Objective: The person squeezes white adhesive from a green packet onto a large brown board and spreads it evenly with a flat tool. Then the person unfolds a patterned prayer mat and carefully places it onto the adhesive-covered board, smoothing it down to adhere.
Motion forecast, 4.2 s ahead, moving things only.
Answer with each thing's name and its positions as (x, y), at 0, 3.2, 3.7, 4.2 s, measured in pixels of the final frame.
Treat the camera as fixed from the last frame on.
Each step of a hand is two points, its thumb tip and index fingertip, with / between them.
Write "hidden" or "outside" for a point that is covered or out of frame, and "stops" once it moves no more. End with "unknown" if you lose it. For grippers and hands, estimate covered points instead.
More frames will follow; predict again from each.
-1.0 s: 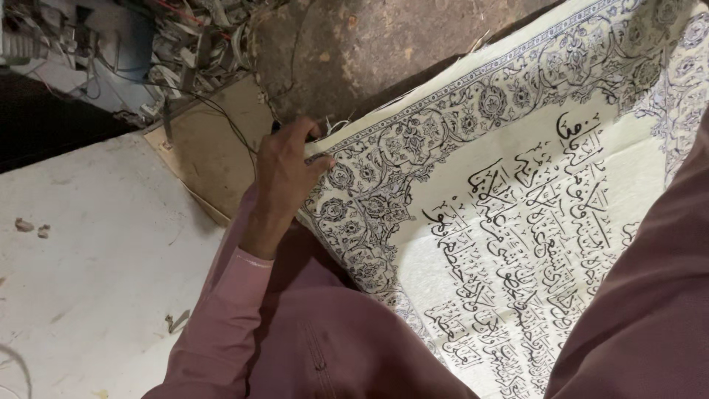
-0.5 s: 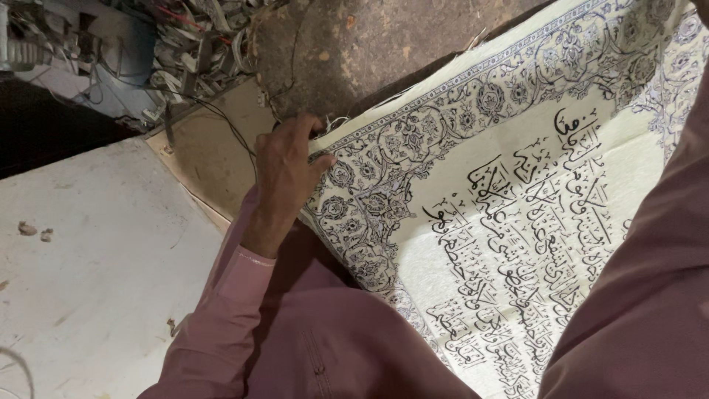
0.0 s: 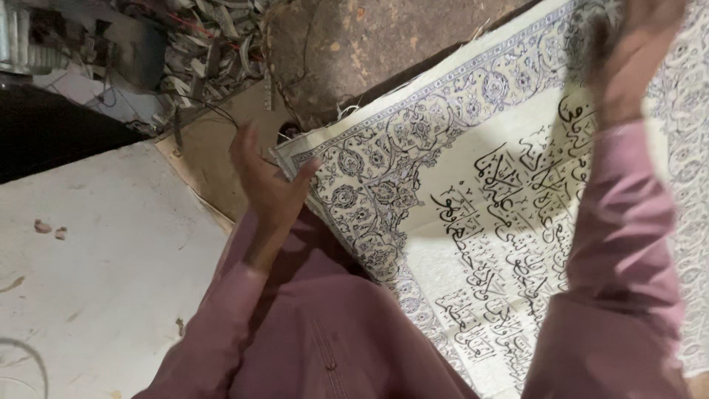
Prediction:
cream prayer mat with calligraphy and patterned border: (548, 249) (543, 232) (544, 228) (541, 241)
left hand: (323, 165)/(258, 128) (325, 215)/(327, 207) (325, 208)/(329, 198) (326, 206)/(328, 199)

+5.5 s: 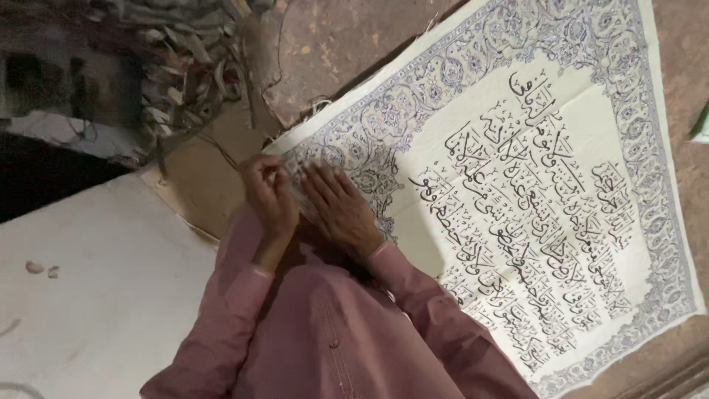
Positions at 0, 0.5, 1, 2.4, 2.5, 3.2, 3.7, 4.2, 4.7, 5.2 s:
cream prayer mat with calligraphy and patterned border: (526, 216) (512, 209) (510, 211) (520, 223) stops
left hand: (289, 167)/(285, 160) (338, 171)/(340, 154) (307, 157)/(307, 137) (343, 154)/(350, 134) (341, 149)/(352, 129) (386, 169)/(399, 142) (390, 190)/(388, 150) (393, 173)/(400, 137) (407, 201)/(421, 169) (411, 201)/(419, 167)
right hand: (310, 207)/(307, 170) (486, 56)/outside (442, 73)/(491, 14) unknown

